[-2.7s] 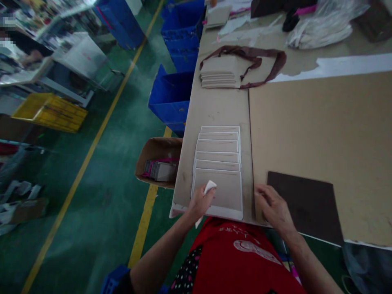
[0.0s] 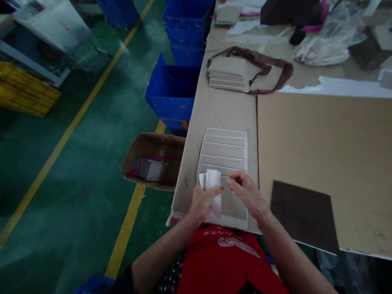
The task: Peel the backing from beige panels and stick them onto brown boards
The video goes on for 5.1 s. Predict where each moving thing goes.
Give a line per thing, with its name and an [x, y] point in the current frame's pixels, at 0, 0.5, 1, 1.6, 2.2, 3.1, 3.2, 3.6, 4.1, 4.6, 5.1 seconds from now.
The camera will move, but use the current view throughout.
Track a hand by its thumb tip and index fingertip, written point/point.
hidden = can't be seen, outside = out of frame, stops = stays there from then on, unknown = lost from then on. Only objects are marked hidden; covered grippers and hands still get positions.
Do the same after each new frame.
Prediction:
bunch of white strips: [213, 186] [215, 190] [211, 190] [195, 196] [192, 199] [199, 197] [199, 197] [199, 196] [197, 196] stops
white strip: hidden hidden hidden [229, 205] [220, 196] [218, 183] [219, 183] [219, 183] [225, 184] [224, 181] [223, 181]
left hand: [224, 187]/[216, 180] [227, 190]/[221, 184] [219, 184]/[215, 180] [202, 184]/[204, 185] [203, 194]/[197, 196] [205, 198]/[207, 180] [204, 197]/[206, 179] [204, 196]/[205, 178] [201, 196]/[205, 179] stops
right hand: [226, 180]/[229, 181] [222, 182]/[225, 189] [221, 181]/[223, 186] [218, 189]/[218, 192] [218, 192]/[220, 197] [215, 179]/[216, 183] [215, 179]/[216, 182] [214, 178]/[215, 182] [242, 187]/[243, 187] [242, 181]/[246, 181] [224, 182]/[223, 178]

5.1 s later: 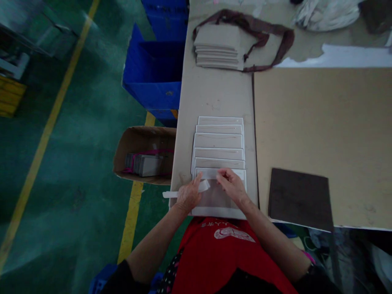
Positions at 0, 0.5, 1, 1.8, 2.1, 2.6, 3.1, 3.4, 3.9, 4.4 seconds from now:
bunch of white strips: [193, 189] [190, 187] [191, 191] [191, 199] [191, 200] [210, 197] [206, 190] [199, 188] [187, 188] [186, 186]
beige panel with white border: [219, 193] [219, 193] [220, 194] [300, 200] [304, 202] [307, 201] stops
white strip: [220, 174] [220, 174] [220, 174] [303, 180] stops
white strip: hidden hidden hidden hidden hidden [223, 184] [230, 209] [222, 191] [215, 169] [215, 169]
left hand: [198, 192]/[200, 173] [193, 187]/[193, 179] [192, 191]/[193, 185] [200, 185]/[199, 191] [201, 187]/[199, 185] [222, 188]/[216, 184] [219, 192]/[214, 191] [209, 182]/[205, 182] [199, 182]/[204, 175] [200, 179]/[202, 174]
right hand: [221, 176]/[220, 172] [253, 187]/[253, 183] [244, 191]/[247, 190] [329, 202]/[333, 200] [337, 201]/[338, 203] [223, 186]/[221, 185] [219, 196]/[221, 199] [219, 185]/[220, 189] [210, 164]/[212, 168] [210, 163]/[211, 166]

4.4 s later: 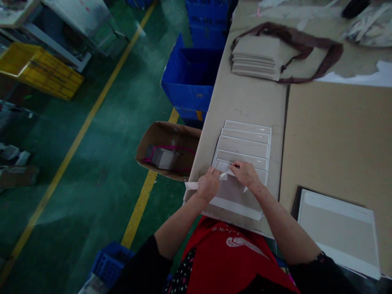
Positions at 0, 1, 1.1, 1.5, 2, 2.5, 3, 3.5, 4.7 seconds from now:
beige panel with white border and brown back: [239, 190] [239, 190] [239, 190] [239, 190] [239, 190] [239, 190] [238, 189] [366, 238] [339, 230]
white strip: [235, 173] [240, 172] [240, 171] [240, 170] [240, 169] [240, 169] [240, 170] outside hidden
left hand: [219, 180]/[221, 175] [216, 178]/[220, 164] [216, 178]/[220, 164] [215, 179]/[220, 164] [215, 179]/[219, 164] [217, 175]/[216, 161] [212, 179]/[211, 172] [210, 180]/[208, 176] [208, 179]/[206, 175]
right hand: [230, 166]/[230, 170] [263, 177]/[262, 175] [263, 176]/[263, 175] [262, 173]/[266, 171] [254, 174]/[256, 168] [274, 184]/[274, 181] unknown

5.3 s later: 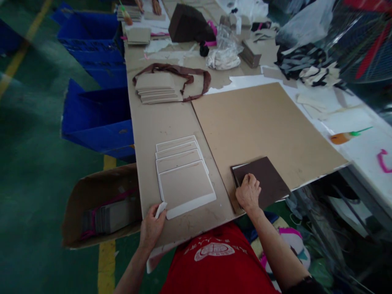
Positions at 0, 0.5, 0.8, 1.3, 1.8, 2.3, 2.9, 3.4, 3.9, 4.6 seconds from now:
bunch of white strips: [160, 212] [167, 217] [168, 224] [160, 216] [173, 205] [159, 205] stops
white strip: hidden hidden hidden [158, 224] [175, 190] [171, 175] stops
left hand: [165, 209]/[164, 205] [171, 205]/[177, 206] [175, 211]/[175, 208] [173, 208]/[174, 205] [181, 190]/[180, 194] [167, 194]/[170, 187] [167, 191]/[167, 178] [168, 190]/[167, 177] [167, 192]/[165, 177] [171, 193]/[166, 180]
right hand: [244, 186]/[248, 175] [193, 201]/[190, 199] [170, 208]/[177, 209] [174, 198]/[178, 197] [183, 172]/[190, 173] [170, 174]/[173, 176] [171, 174]/[174, 176] [170, 174]/[173, 177] [168, 176]/[171, 179] [170, 173]/[173, 176]

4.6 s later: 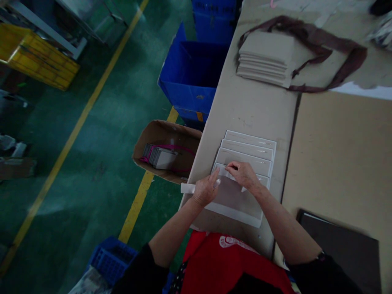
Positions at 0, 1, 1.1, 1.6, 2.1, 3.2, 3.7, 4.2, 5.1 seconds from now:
bunch of white strips: [202, 186] [203, 183] [202, 182] [202, 182] [202, 182] [224, 190] [228, 184] [230, 182] [228, 180]
white strip: [233, 176] [236, 178] [239, 177] [241, 175] stops
left hand: [216, 185]/[218, 169] [218, 184]/[218, 166] [217, 184]/[218, 166] [215, 183]/[217, 166] [215, 183]/[217, 166] [237, 189]/[230, 178] [237, 177]/[233, 180] [238, 181]/[237, 180] [240, 179]/[232, 173]
right hand: [226, 168]/[226, 171] [234, 174]/[234, 173] [246, 181]/[245, 178] [261, 180]/[262, 181] [256, 179]/[257, 173] [229, 180]/[233, 185] [237, 174]/[237, 177] [240, 170]/[237, 168] [239, 173]/[243, 179]

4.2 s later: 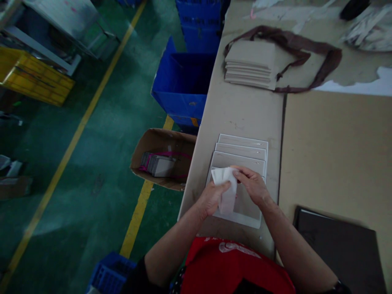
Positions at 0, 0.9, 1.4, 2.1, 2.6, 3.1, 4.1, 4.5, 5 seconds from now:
bunch of white strips: [225, 185] [223, 183] [224, 184] [206, 176] [215, 186] [209, 183] [207, 176] stops
white strip: hidden hidden hidden [234, 194] [246, 208] [240, 197] [230, 160] stops
left hand: [233, 183]/[232, 183] [234, 181]/[227, 176] [225, 175]/[225, 174] [217, 172]/[214, 171] [230, 180]/[224, 175] [217, 177]/[214, 179] [215, 178]/[217, 164] [217, 176]/[217, 155] [218, 176]/[217, 155]
right hand: [234, 172]/[231, 171] [234, 175]/[238, 181] [235, 173]/[237, 179] [245, 170]/[248, 174] [232, 178]/[236, 182] [244, 176]/[245, 182] [225, 156]/[228, 161] stops

